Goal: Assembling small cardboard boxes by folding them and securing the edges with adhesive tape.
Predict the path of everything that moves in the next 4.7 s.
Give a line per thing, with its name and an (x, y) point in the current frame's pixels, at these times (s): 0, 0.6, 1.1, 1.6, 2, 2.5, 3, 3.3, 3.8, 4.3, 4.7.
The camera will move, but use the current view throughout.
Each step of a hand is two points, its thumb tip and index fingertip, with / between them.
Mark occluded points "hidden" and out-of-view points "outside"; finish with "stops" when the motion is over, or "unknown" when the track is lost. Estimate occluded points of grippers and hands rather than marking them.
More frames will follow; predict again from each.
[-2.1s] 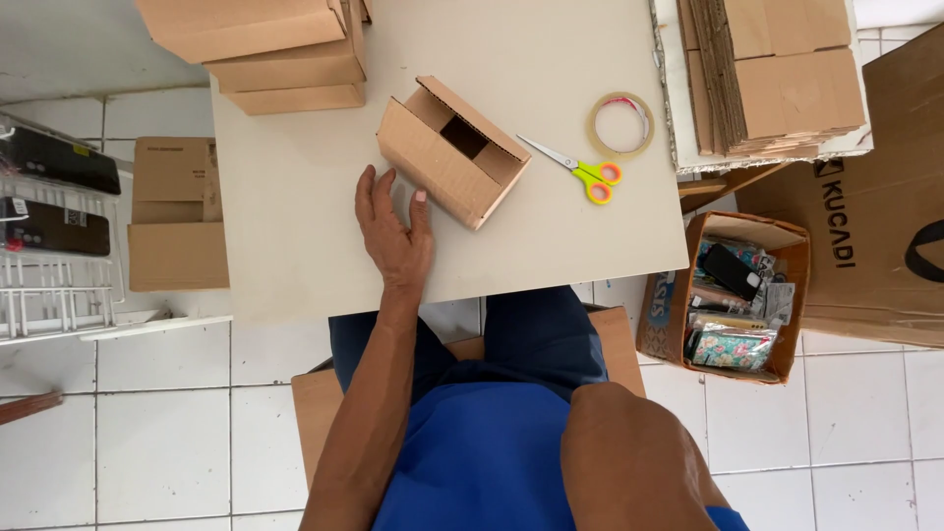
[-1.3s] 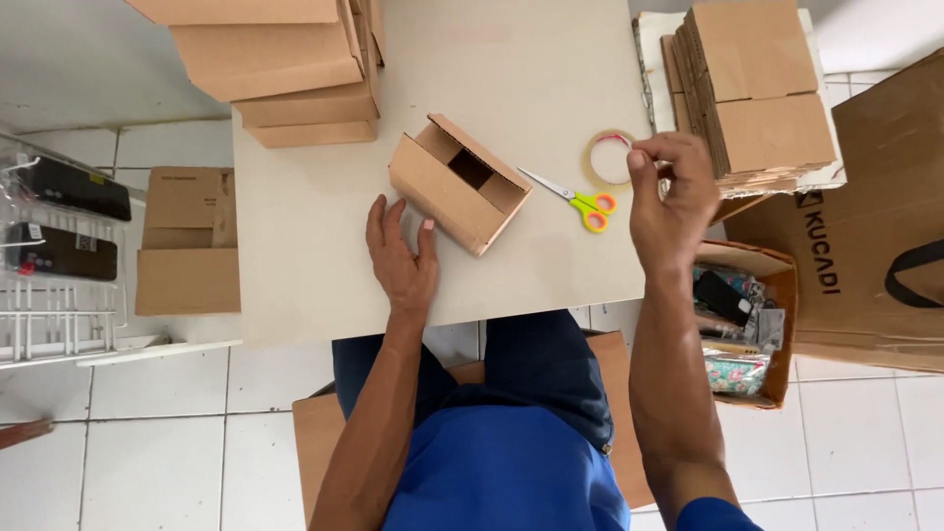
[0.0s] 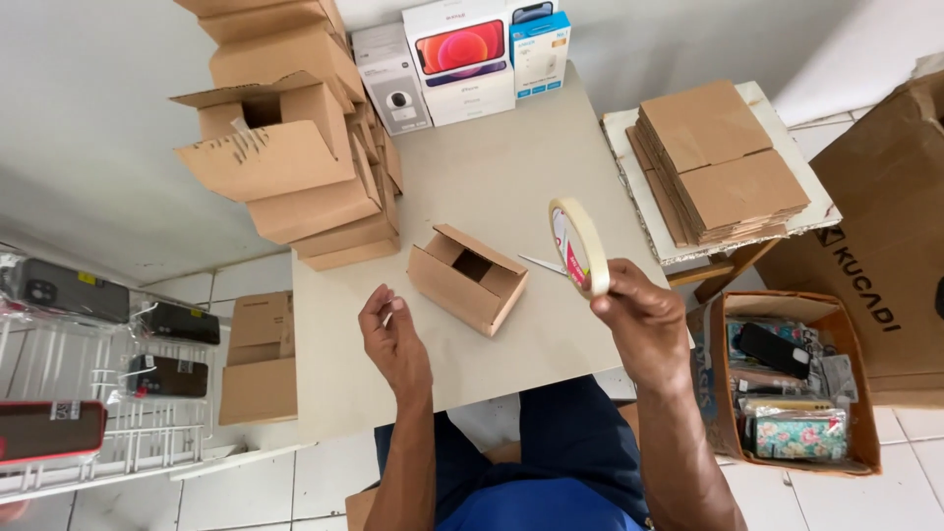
roll of clear adhesive tape: (578, 248) (591, 288) (575, 295) (550, 308) (554, 304) (529, 338) (512, 367) (501, 365) (505, 374) (503, 381) (507, 401)
left hand: (395, 302)/(384, 288) (496, 321)/(496, 277) (522, 352)/(499, 289) (498, 343)/(475, 303) (495, 325)/(477, 276) (558, 463)/(528, 297) (555, 443)/(530, 315) (547, 429)/(519, 316) (543, 417)/(526, 315) (538, 408)/(528, 333) (541, 411)/(539, 342)
right hand: (589, 300)/(592, 281) (634, 343)/(624, 328) (617, 342)/(606, 323) (610, 352)/(630, 312) (574, 360)/(589, 321) (556, 381)/(564, 339) (565, 329)/(555, 300) (538, 329)/(538, 321) (539, 317)/(542, 318) (536, 323)/(538, 323) (531, 324)/(533, 322)

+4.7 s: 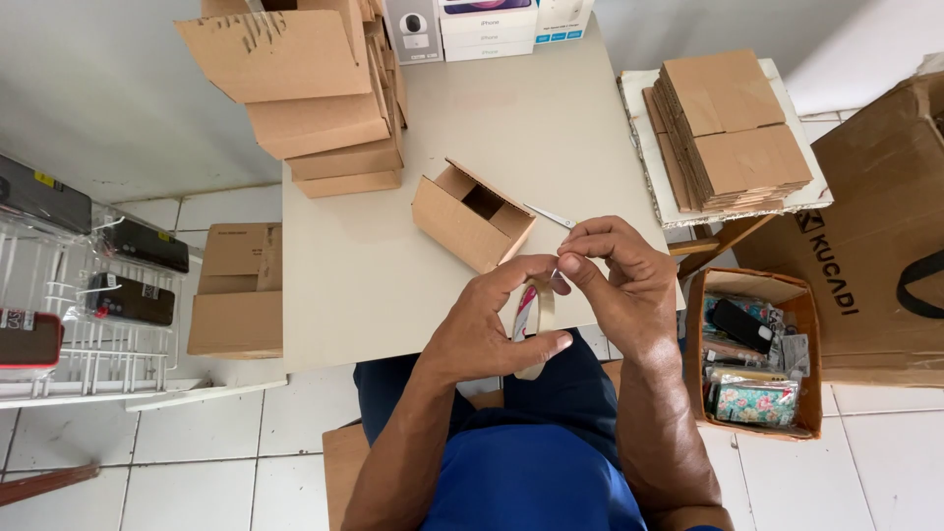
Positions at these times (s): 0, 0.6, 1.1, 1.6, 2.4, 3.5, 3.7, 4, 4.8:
roll of clear adhesive tape: (533, 327) (527, 339) (516, 348) (519, 334) (511, 325) (516, 345) (513, 346) stops
yellow and orange scissors: (569, 226) (569, 226) (582, 227) (595, 235) (596, 310) (589, 315) (585, 314) (586, 316) (579, 250)
left hand: (565, 341)/(570, 272) (558, 345)/(559, 277) (539, 341)/(535, 290) (539, 317)/(533, 273) (520, 287)/(527, 268) (527, 310)/(536, 289) (526, 312)/(534, 289) (528, 314)/(536, 282) (531, 324)/(544, 288)
right hand: (559, 257)/(561, 255) (558, 243)/(549, 246) (597, 244)/(595, 231) (616, 258)/(614, 237) (615, 342)/(593, 309) (629, 346)/(597, 316) (622, 345)/(592, 317) (623, 341)/(595, 315) (573, 258)/(566, 258)

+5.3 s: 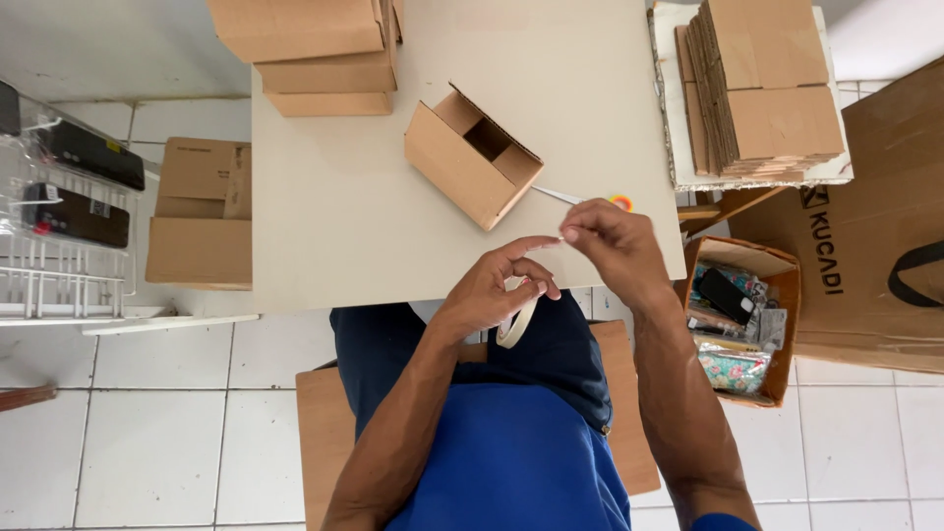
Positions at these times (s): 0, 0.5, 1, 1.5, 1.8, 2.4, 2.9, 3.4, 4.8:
small brown cardboard box: (474, 156) (474, 156) (468, 148) (481, 159) (485, 157) (494, 188) (517, 220) (521, 221) (524, 230)
roll of clear adhesive tape: (516, 317) (560, 268) (601, 258) (617, 207) stops
left hand: (541, 293)/(561, 240) (560, 225)/(546, 165) (506, 194)/(503, 128) (471, 185)/(496, 146) (489, 181)/(487, 145) (503, 187)/(476, 142) (496, 233)/(503, 212) (507, 239)/(501, 219) (525, 272)/(524, 249)
right hand: (566, 233)/(563, 228) (547, 303)/(609, 246) (592, 296)/(641, 243) (613, 230)/(636, 188) (607, 213)/(613, 195) (574, 200)/(565, 185) (545, 191)/(541, 178) (554, 226)/(530, 216) (578, 286)/(552, 270)

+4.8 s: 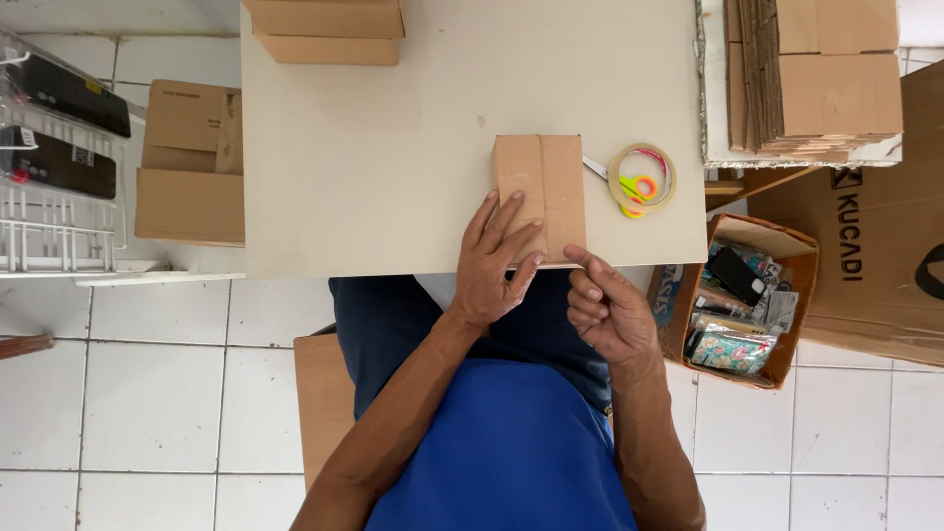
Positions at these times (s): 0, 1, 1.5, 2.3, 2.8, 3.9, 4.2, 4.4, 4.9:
left hand: (541, 250)/(540, 225) (529, 240)/(539, 230) (535, 242)/(538, 230) (524, 224)/(527, 208) (547, 222)/(533, 221) (538, 221)/(536, 216) (533, 222)/(511, 189) (533, 222)/(505, 181) (527, 213)/(504, 176)
right hand: (595, 266)/(568, 247) (585, 263)/(555, 245) (582, 261)/(553, 243) (577, 240)/(552, 221) (576, 240)/(551, 221) (583, 230)/(620, 203) (550, 224)/(585, 195) (549, 223)/(584, 196) (563, 219)/(580, 203)

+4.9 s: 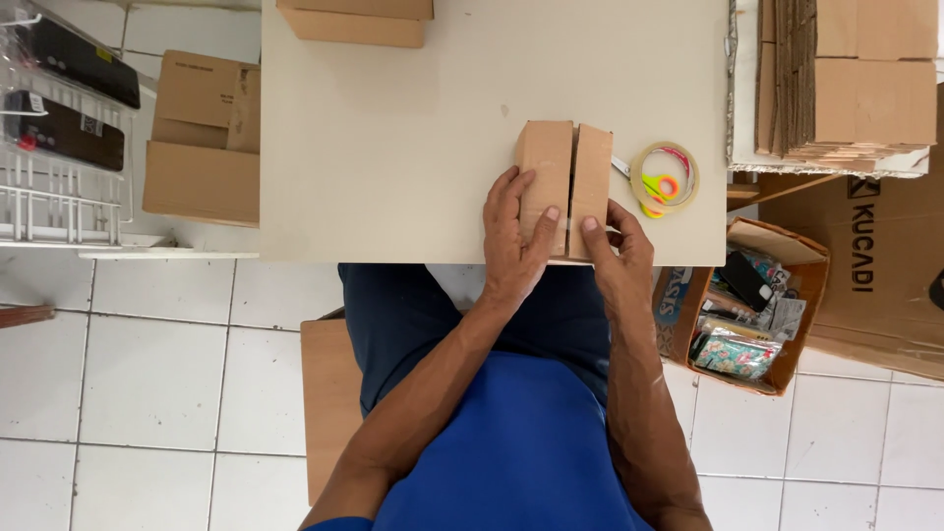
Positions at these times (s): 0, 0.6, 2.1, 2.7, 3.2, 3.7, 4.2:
small brown cardboard box: (565, 190) (563, 193) (536, 196) (543, 201) (544, 204) (539, 205) (534, 206)
left hand: (553, 208)/(530, 169) (557, 214)/(527, 170) (535, 220)/(500, 174) (529, 221)/(519, 184) (547, 215)/(536, 172) (555, 217)/(530, 176) (557, 219)/(531, 166)
right hand: (587, 216)/(602, 200) (579, 222)/(603, 204) (747, 202)/(730, 196) (558, 233)/(575, 202) (583, 198)/(583, 187) (549, 165)/(542, 163) (540, 164)/(537, 160)

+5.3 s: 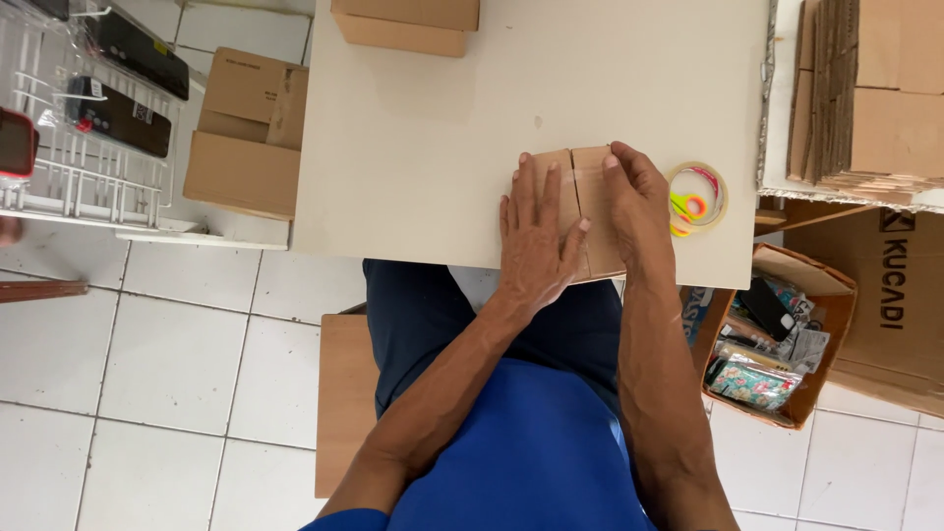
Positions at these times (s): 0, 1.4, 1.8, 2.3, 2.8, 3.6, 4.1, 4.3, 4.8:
small brown cardboard box: (572, 215) (620, 228) (595, 219) (556, 177) (558, 173) (520, 164) (473, 163) (477, 162) (484, 159)
left hand: (580, 222)/(556, 166) (457, 190)/(565, 184) (538, 220)/(541, 190) (511, 196)/(515, 166) (557, 212)/(544, 185) (511, 200)/(512, 153) (469, 182)/(464, 140) (472, 184)/(466, 139) (494, 187)/(477, 149)
right hand: (607, 156)/(613, 142) (617, 265)/(668, 244) (598, 250)/(623, 236) (586, 196)/(575, 178) (582, 213)/(568, 177) (528, 198)/(520, 165) (521, 276)/(535, 237) (582, 285)/(614, 252) (689, 254)/(729, 240)

